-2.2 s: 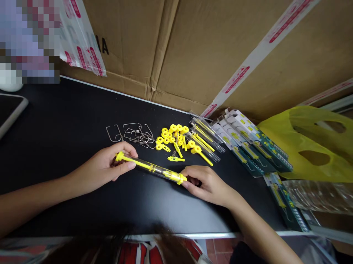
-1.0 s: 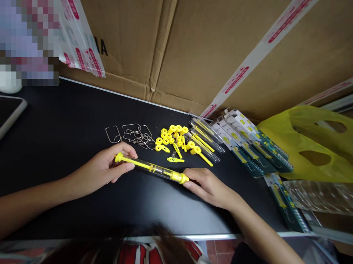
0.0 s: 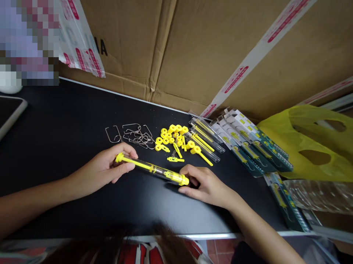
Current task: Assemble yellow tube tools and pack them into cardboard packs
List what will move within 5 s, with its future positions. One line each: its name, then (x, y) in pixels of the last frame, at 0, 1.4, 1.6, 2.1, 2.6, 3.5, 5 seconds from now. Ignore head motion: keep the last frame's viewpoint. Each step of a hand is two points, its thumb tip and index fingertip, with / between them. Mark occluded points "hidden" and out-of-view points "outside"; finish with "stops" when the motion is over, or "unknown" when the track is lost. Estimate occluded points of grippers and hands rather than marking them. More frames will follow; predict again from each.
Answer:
right hand: (178, 190)/(181, 181) (184, 178)/(181, 168) (183, 179)/(182, 169) (183, 179)/(183, 168) (184, 180)/(183, 168) (184, 180)/(184, 168) (186, 178)/(183, 167)

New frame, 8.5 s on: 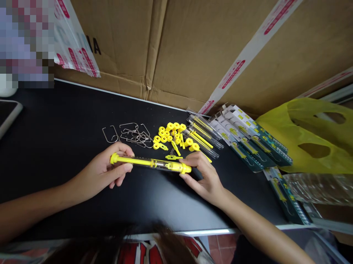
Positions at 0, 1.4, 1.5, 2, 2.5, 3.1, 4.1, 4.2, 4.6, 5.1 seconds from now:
right hand: (182, 174)/(180, 165) (182, 179)/(185, 165) (182, 178)/(185, 168) (180, 179)/(184, 170) (180, 178)/(183, 167) (180, 179)/(182, 169) (181, 178)/(184, 170) (182, 179)/(185, 171) (180, 181)/(184, 172) (179, 182)/(183, 174)

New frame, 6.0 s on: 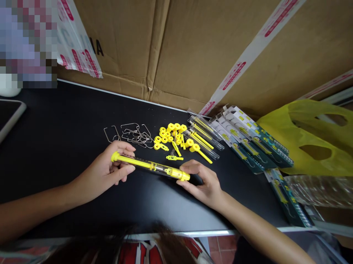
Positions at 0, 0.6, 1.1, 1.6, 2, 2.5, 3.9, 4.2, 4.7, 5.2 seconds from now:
left hand: (133, 166)/(132, 152) (134, 164)/(131, 156) (134, 162)/(130, 155) (135, 165)/(131, 157) (134, 166)/(130, 158) (134, 166)/(130, 158) (134, 166)/(132, 169) (137, 175)/(135, 170) (135, 167)/(135, 165) (134, 167)/(132, 161)
right hand: (178, 183)/(182, 176) (183, 177)/(185, 170) (181, 180)/(184, 172) (179, 180)/(181, 169) (180, 181)/(182, 171) (179, 181)/(180, 172) (185, 171)/(185, 166) (184, 163)/(185, 168) (187, 163)/(184, 162) (182, 181)/(185, 168)

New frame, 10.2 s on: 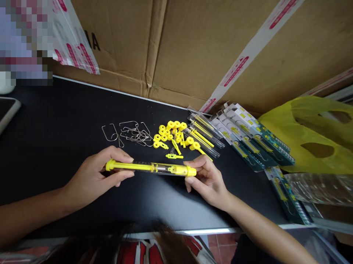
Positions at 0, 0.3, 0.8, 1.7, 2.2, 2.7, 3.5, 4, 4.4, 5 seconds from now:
clear tube tool with yellow plunger and cap: (151, 168) (152, 168) (152, 168) (152, 169) (153, 167) (157, 173) (133, 129) (126, 126) (126, 129) (152, 124)
left hand: (131, 171)/(128, 164) (131, 172)/(127, 165) (128, 171)/(129, 165) (131, 172)/(128, 165) (133, 169)/(135, 161) (138, 181)/(145, 169) (130, 149)/(136, 145) (124, 143)/(129, 137) (125, 142)/(129, 138) (146, 143)/(139, 137)
right hand: (186, 178)/(187, 169) (188, 179)/(187, 169) (187, 178)/(187, 168) (187, 180)/(187, 170) (186, 181)/(186, 168) (189, 182)/(190, 168) (191, 162)/(186, 153) (143, 142)/(145, 139) (145, 138)/(144, 137) (164, 142)/(171, 146)

